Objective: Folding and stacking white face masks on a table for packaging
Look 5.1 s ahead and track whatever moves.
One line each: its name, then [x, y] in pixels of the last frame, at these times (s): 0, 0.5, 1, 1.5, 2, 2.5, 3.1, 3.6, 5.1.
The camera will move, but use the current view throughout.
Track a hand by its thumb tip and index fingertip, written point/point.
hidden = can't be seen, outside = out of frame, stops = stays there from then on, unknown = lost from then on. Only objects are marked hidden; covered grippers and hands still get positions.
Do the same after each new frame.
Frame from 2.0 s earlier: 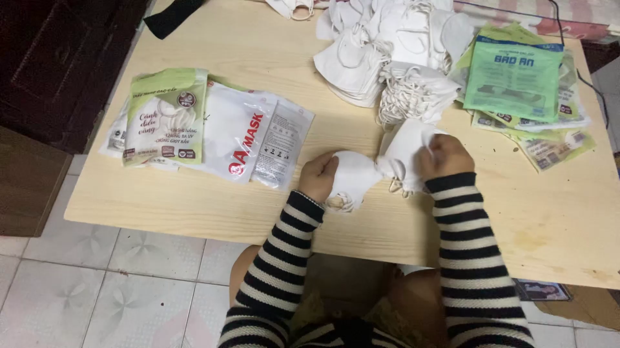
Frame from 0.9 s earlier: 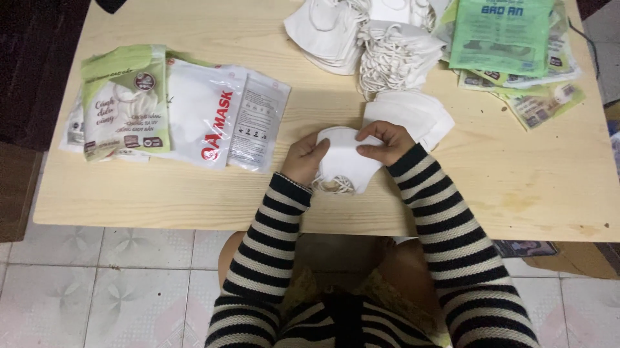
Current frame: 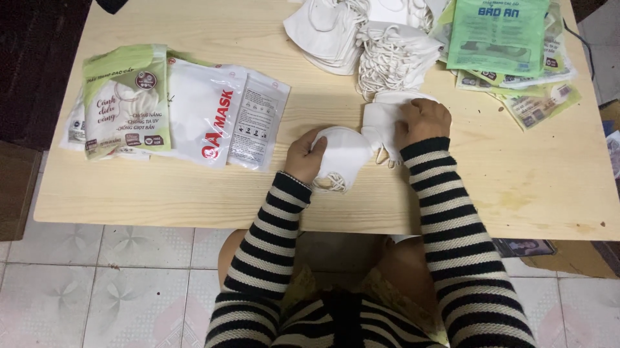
white face mask: [387, 124] [384, 135] [354, 156] [351, 152] [340, 147] hidden hidden hidden hidden
white face mask: hidden hidden [412, 115] [412, 115] [401, 116] [342, 153] [340, 155] hidden hidden
white face mask: hidden hidden hidden hidden hidden [410, 117] [394, 123] [350, 154] hidden
left hand: [326, 135]/[329, 125] [319, 134]/[324, 126] [329, 129]/[338, 133] [318, 128]/[325, 123] [313, 128]/[318, 122] [322, 113]/[327, 111] [319, 143]/[333, 136] [333, 137]/[334, 136] [322, 133]/[332, 129]
right hand: [403, 123]/[405, 110] [398, 117]/[405, 103] [361, 136]/[364, 125] [373, 131]/[371, 128] [424, 109]/[429, 97] [361, 139]/[361, 130] [410, 114]/[415, 109] [359, 136]/[363, 131] [375, 135]/[377, 132]

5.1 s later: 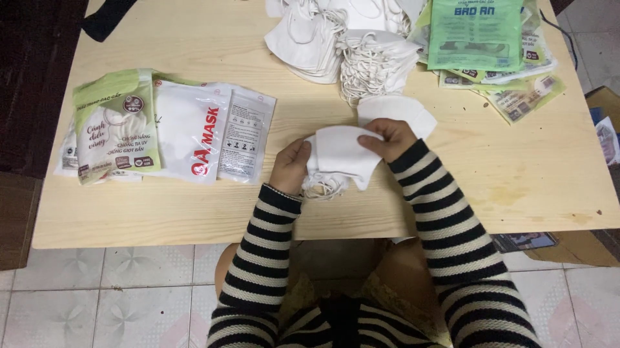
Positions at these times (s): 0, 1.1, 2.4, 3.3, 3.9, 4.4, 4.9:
small pile of white face masks: [399, 116] [399, 116] [399, 116] [399, 116] [399, 116] [396, 123] [408, 137]
right hand: [359, 139]/[361, 135] [401, 111]/[403, 109] [388, 125]/[403, 99] [355, 135]/[356, 132] [401, 127]/[417, 106] [398, 131]/[416, 99] [409, 131]/[415, 122]

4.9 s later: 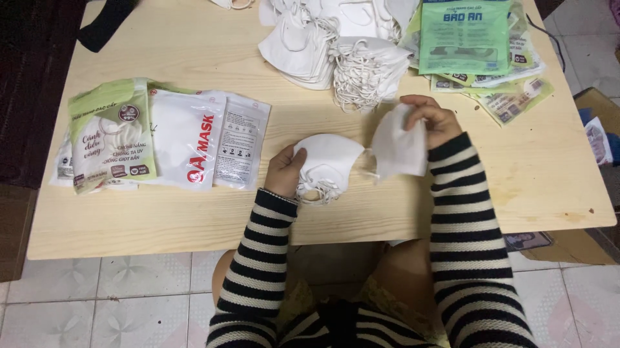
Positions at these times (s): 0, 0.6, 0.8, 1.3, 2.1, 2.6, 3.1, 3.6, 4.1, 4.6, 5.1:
stack of white face masks: [326, 166] [325, 166] [325, 166] [326, 166] [326, 168] [329, 170] [326, 163] [329, 161] [327, 161] [329, 165] [312, 163]
small pile of white face masks: [399, 143] [400, 148] [399, 152] [385, 134] [395, 129] stops
white face mask: hidden hidden hidden hidden hidden [396, 131] [396, 131] [375, 129] [376, 130] [350, 139] [314, 159]
left hand: [302, 148]/[306, 141] [304, 147]/[308, 141] [303, 147]/[308, 142] [303, 147]/[307, 141] [304, 148]/[306, 141] [308, 148]/[315, 139] [306, 146]/[305, 135] [310, 154]/[300, 124] [307, 154]/[314, 145] [305, 137]/[311, 146] [287, 150]/[288, 151]
right hand: [402, 136]/[409, 127] [431, 105]/[424, 94] [406, 144]/[418, 107] [398, 128]/[395, 99] [387, 129]/[392, 116] [333, 157]/[339, 146] [367, 125]/[370, 122] [385, 135]/[394, 118] [403, 130]/[394, 118] [375, 118]/[375, 116] [342, 127]/[344, 121]

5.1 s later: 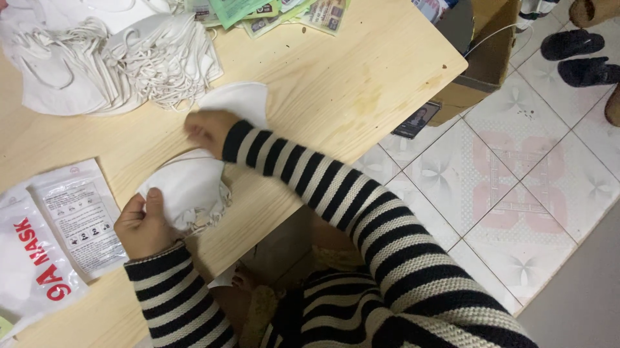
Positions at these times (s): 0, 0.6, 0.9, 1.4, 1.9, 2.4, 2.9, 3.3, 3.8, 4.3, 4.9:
stack of white face masks: [188, 190] [186, 191] [191, 191] [194, 198] [198, 186] [196, 193] [199, 193] stops
white face mask: [237, 104] [237, 104] [222, 115] [193, 174] [187, 185] [180, 195] [184, 194] [181, 195] hidden hidden hidden
white face mask: hidden hidden hidden [231, 105] [231, 105] [231, 105] [224, 112] [203, 120] [187, 189] [185, 191] hidden
white face mask: hidden hidden hidden hidden hidden hidden hidden hidden [236, 106] [232, 108] [206, 133]
left hand: [149, 198]/[152, 197] [152, 190]/[144, 183] [152, 193]/[158, 185] [153, 188]/[158, 179] [154, 186]/[159, 177] [155, 184]/[162, 175] [157, 184]/[164, 177] [159, 185]/[167, 180] [151, 184]/[161, 175] [158, 184]/[161, 172] [165, 189]/[167, 175]
right hand: [188, 138]/[185, 130] [235, 118]/[230, 87] [233, 100]/[227, 94] [200, 153]/[193, 138] [196, 162]/[193, 149] [194, 142]/[190, 132] [239, 112]/[232, 81] [218, 86]/[221, 86] [195, 156]/[195, 147] [247, 104]/[242, 83] [213, 114]/[213, 105]

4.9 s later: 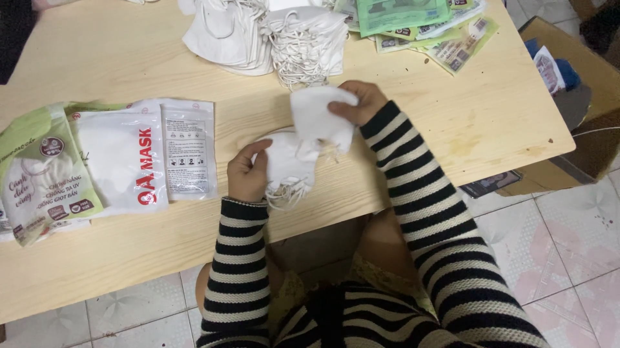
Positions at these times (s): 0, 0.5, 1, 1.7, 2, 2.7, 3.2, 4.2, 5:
stack of white face masks: [289, 168] [288, 164] [291, 164] [289, 163] [261, 138] [241, 129] [289, 150] [298, 155] [296, 157]
small pile of white face masks: [346, 104] [346, 104] [336, 105] [292, 146] hidden hidden hidden hidden hidden
white face mask: [323, 118] [288, 159] [290, 159] hidden hidden hidden hidden hidden hidden
bundle of white face masks: hidden hidden hidden hidden [283, 174] [306, 121] [329, 90] [328, 85] [328, 85]
left hand: [262, 151]/[270, 140] [262, 147]/[268, 144] [267, 146]/[270, 138] [257, 142]/[266, 135] [225, 153]/[217, 140] [211, 139]/[211, 127] [262, 143]/[269, 136] [269, 139]/[279, 133] [270, 143]/[276, 131]
right hand: [330, 104]/[333, 97] [311, 112]/[314, 104] [343, 106]/[351, 86] [292, 141]/[294, 124] [286, 117]/[293, 104] [306, 124]/[301, 87] [333, 98]/[337, 72] [298, 133]/[300, 123] [333, 102]/[336, 70]

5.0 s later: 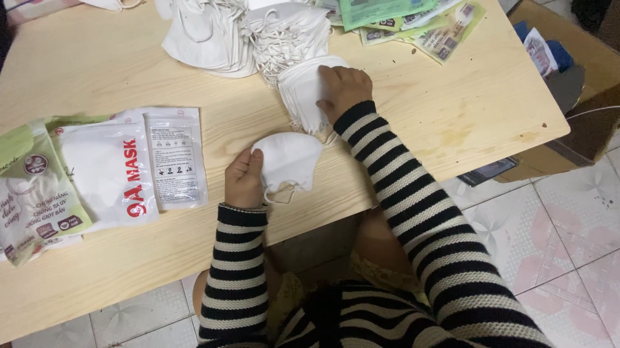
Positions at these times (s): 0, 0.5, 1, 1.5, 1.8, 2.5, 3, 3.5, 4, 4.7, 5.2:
left hand: [259, 151]/[264, 138] [249, 148]/[258, 140] [253, 147]/[264, 142] [259, 147]/[263, 139] [257, 147]/[261, 139] [252, 147]/[257, 138] [253, 146]/[263, 137] [262, 148]/[265, 137] [260, 150]/[261, 137] [245, 145]/[254, 136] [259, 149]/[258, 133]
right hand: [322, 103]/[322, 71] [322, 83]/[316, 79] [283, 138]/[283, 133] [311, 98]/[313, 79] [321, 102]/[325, 80] [324, 93]/[327, 87] [282, 150]/[280, 139] [303, 100]/[302, 83] [327, 82]/[326, 75] [288, 137]/[290, 132] [318, 97]/[326, 57]

